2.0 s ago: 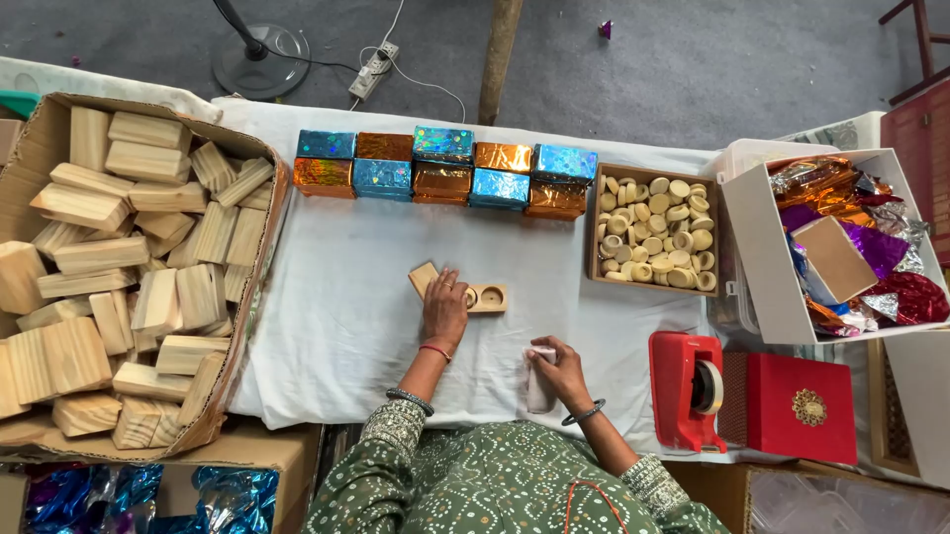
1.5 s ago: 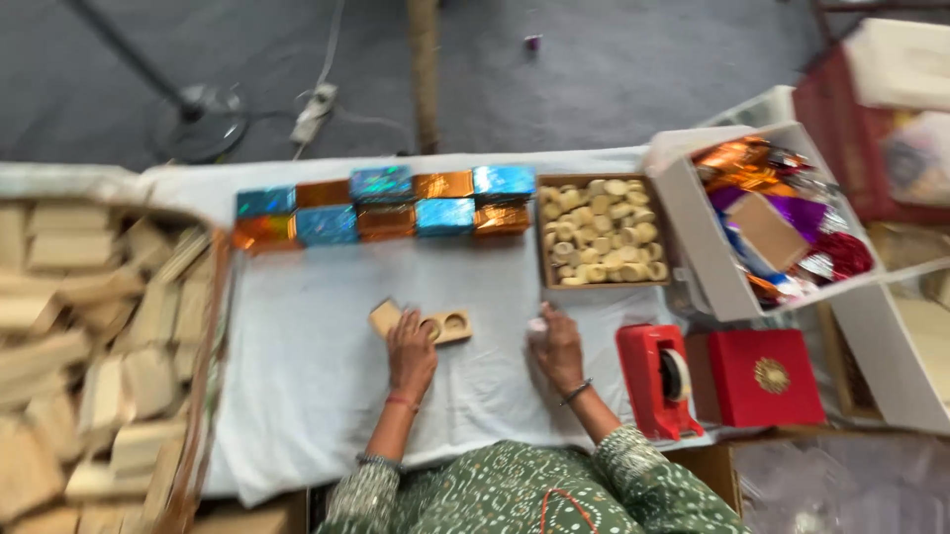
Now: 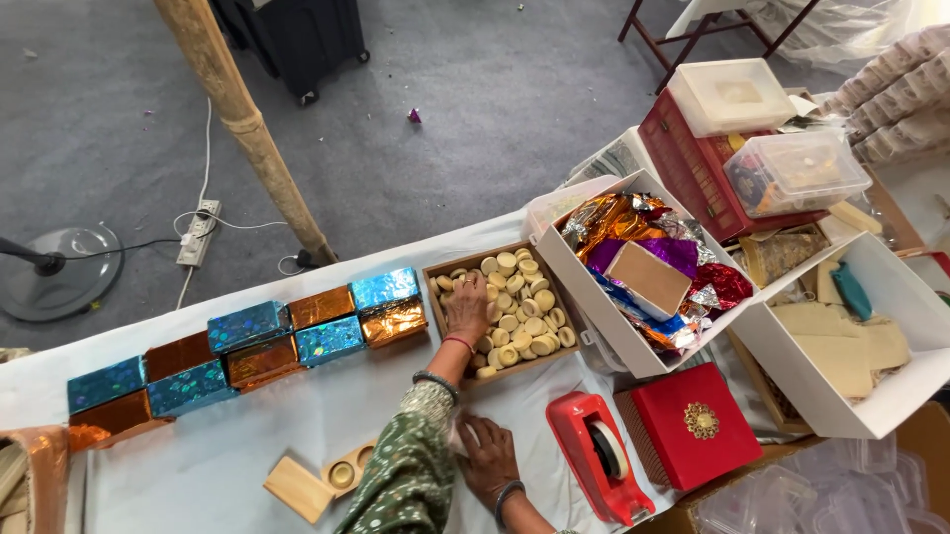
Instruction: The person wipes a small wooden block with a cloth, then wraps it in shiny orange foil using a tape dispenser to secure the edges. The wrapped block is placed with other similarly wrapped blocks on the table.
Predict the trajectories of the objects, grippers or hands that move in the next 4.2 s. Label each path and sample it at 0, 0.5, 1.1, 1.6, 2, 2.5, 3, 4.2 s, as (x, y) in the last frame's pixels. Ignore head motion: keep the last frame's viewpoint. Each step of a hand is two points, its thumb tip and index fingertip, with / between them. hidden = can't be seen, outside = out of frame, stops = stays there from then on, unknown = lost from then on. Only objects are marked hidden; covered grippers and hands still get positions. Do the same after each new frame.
pale pink cloth: (463, 432) (458, 438) outside outside outside (350, 523) outside (348, 529)
small round wooden cup: hidden (420, 420) (379, 478) outside (328, 516) (333, 485) (353, 508) hidden
left hand: (490, 306)/(480, 283) (425, 439)/(414, 413) (352, 528)/(347, 497) outside/(350, 530) (333, 533)/(351, 528) (324, 514)/(336, 466) (345, 492)/(359, 524) (344, 495)/(365, 500)
right hand: (456, 458)/(458, 421) (458, 445)/(458, 424) outside/(368, 504) outside outside/(334, 527) (326, 530)/(339, 496) outside outside/(333, 505)

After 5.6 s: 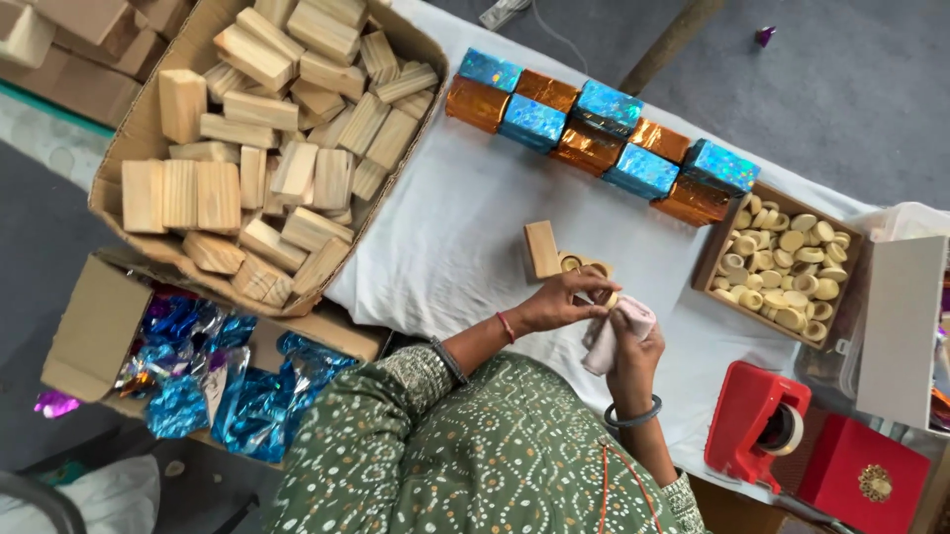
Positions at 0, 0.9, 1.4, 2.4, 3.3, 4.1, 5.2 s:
pale pink cloth: (619, 326) (674, 312) (666, 313) (656, 306) (684, 313) (622, 339) (636, 351)
small round wooden cup: (610, 300) (606, 303) (604, 305) hidden (586, 298) (572, 308) (584, 285)
left hand: (606, 312)/(622, 288) (588, 302)/(600, 293) (599, 306)/(611, 300) (583, 293)/(594, 299) (584, 291)/(588, 296) (573, 309)/(571, 303) (580, 295)/(573, 284)
right hand: (614, 316)/(619, 303) (602, 323)/(611, 291) (603, 319)/(615, 302) (598, 324)/(606, 295) (613, 317)/(628, 297) (580, 334)/(585, 327) (595, 348)/(602, 341)

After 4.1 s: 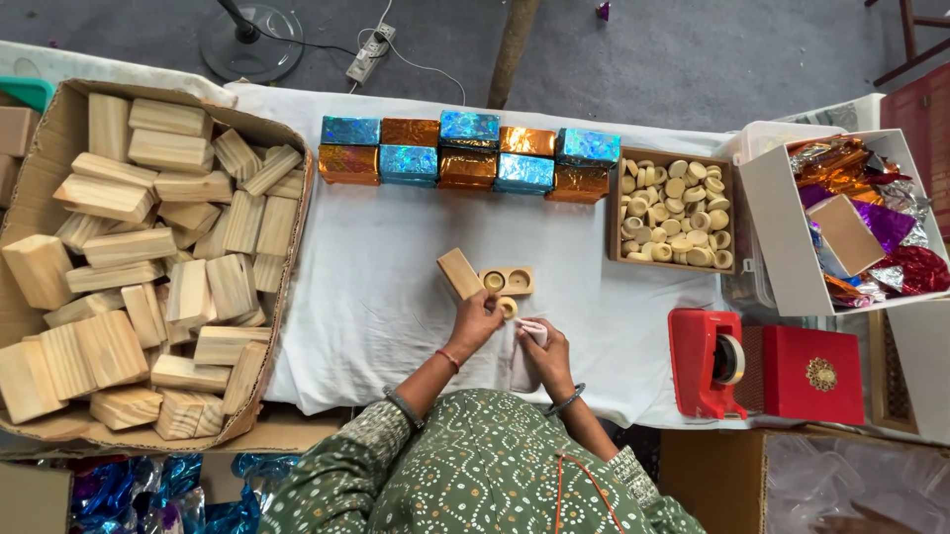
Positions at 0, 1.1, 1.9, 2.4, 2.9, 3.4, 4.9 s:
small wooden box with swivel lid: (487, 277) (483, 280) (474, 272) (461, 281) (455, 285) (457, 286) (479, 288)
pale pink cloth: (530, 338) (554, 340) (579, 297) (591, 309) stops
small round wooden cup: (506, 307) (512, 281) (512, 281) (512, 281) (512, 281) hidden hidden
left hand: (507, 308)/(504, 304) (511, 291)/(501, 283) (486, 341)/(464, 288) (436, 312)/(405, 265) (441, 298)/(403, 252) (466, 258)/(427, 222) (466, 311)/(464, 275)
right hand: (520, 330)/(523, 322) (540, 337)/(545, 328) (553, 298)/(570, 266) (512, 299)/(515, 265) (509, 301)/(510, 265) (505, 305)/(514, 261) (507, 309)/(508, 269)

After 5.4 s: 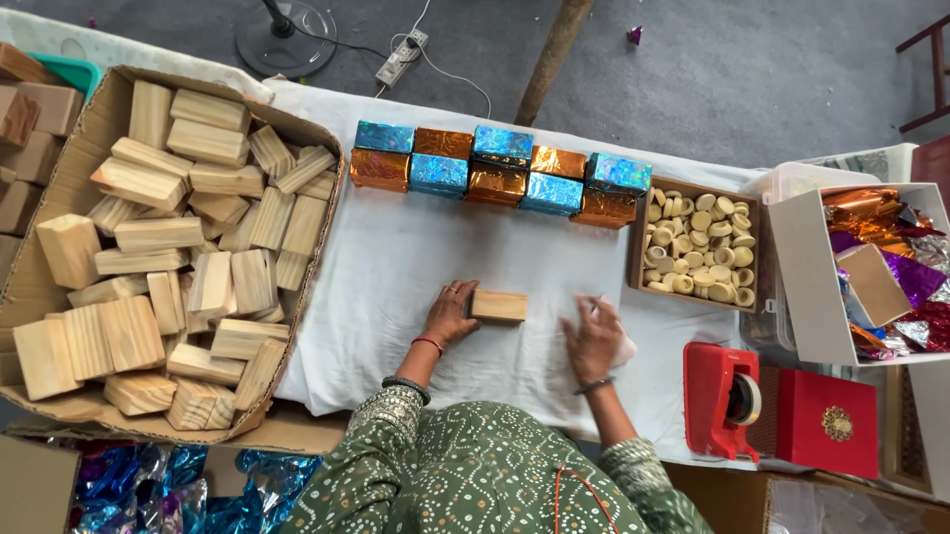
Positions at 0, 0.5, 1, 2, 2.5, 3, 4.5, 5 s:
small wooden box with swivel lid: (499, 306) (497, 305) (494, 305) (491, 306) (455, 303) (459, 307) (487, 287) (491, 295)
pale pink cloth: (616, 335) (525, 304) (515, 305) (499, 298) (484, 320) (482, 307) (492, 359) (561, 364)
left hand: (477, 323)/(477, 283) (482, 323)/(481, 288) (478, 320)/(480, 289) (465, 310)/(460, 286) (455, 285)/(455, 276) (457, 284)/(466, 275) (474, 285)/(471, 277) (482, 315)/(480, 280)
right hand: (565, 320)/(580, 296) (541, 319)/(531, 296) (525, 321)/(513, 300) (506, 326)/(501, 279) (480, 324)/(492, 298) (491, 314)/(487, 292) (494, 361)/(491, 339) (561, 360)/(565, 344)

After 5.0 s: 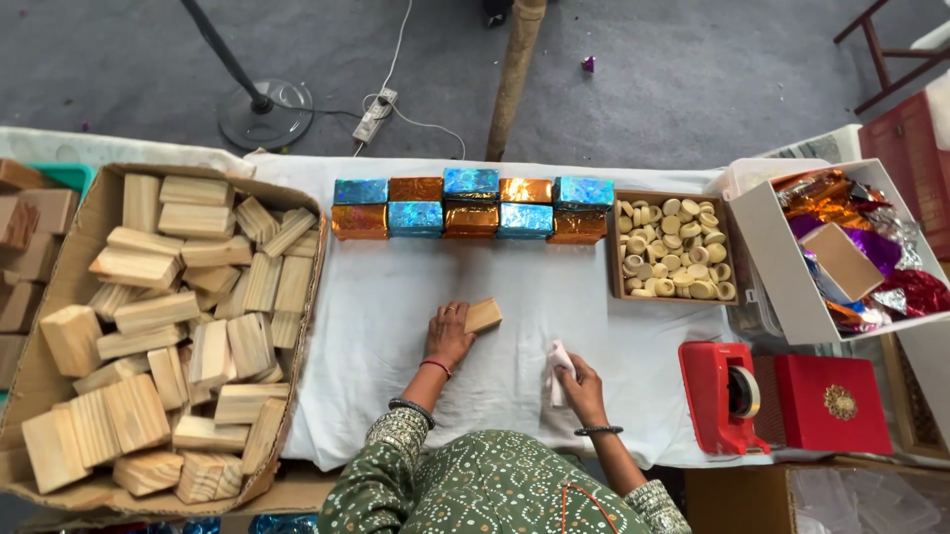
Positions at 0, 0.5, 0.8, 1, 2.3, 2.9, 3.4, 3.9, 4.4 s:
small wooden box with swivel lid: (478, 316) (476, 324) (474, 322) (472, 319) (466, 317) (465, 318) (456, 319) stops
pale pink cloth: (558, 371) (570, 331) (564, 333) stops
right hand: (558, 368)/(560, 351) (566, 351)/(571, 326) (549, 362)/(566, 328) (560, 370)/(588, 339) (578, 375)/(579, 357) (591, 376)/(586, 354) (791, 222)/(794, 225) (766, 179)/(764, 185) (767, 190)/(765, 198)

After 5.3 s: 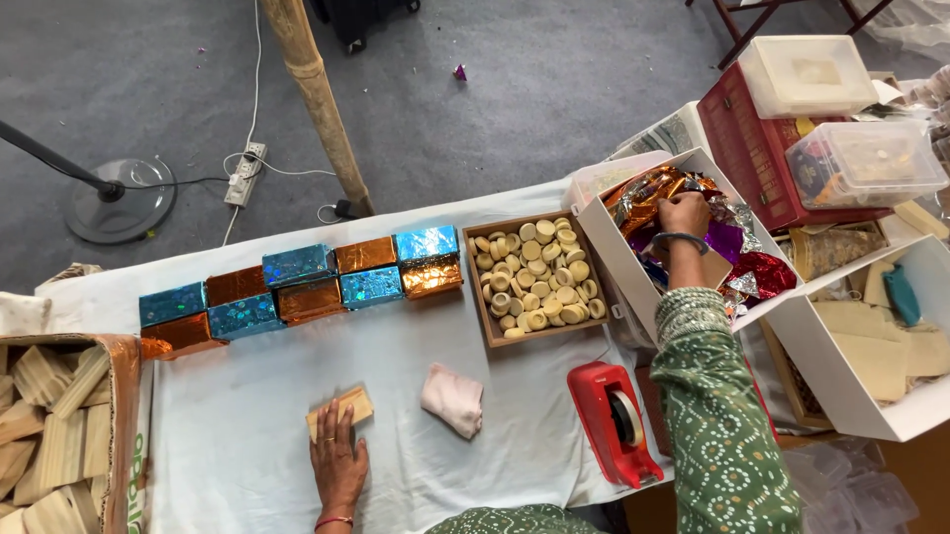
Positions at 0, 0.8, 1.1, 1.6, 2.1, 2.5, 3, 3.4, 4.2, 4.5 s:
shiny orange foil sheet: (656, 197) (650, 196) (651, 187) (647, 181) (668, 186) (666, 189) (646, 174) (654, 188) (654, 185) (670, 186)
right hand: (661, 199)/(669, 199) (636, 246)/(631, 232) (702, 209)/(701, 192) (686, 208)/(704, 191) (692, 213)/(699, 201) (689, 200)/(690, 205) (675, 205)/(695, 195) (687, 205)/(694, 202) (701, 195)/(716, 177) (713, 198)/(717, 179)

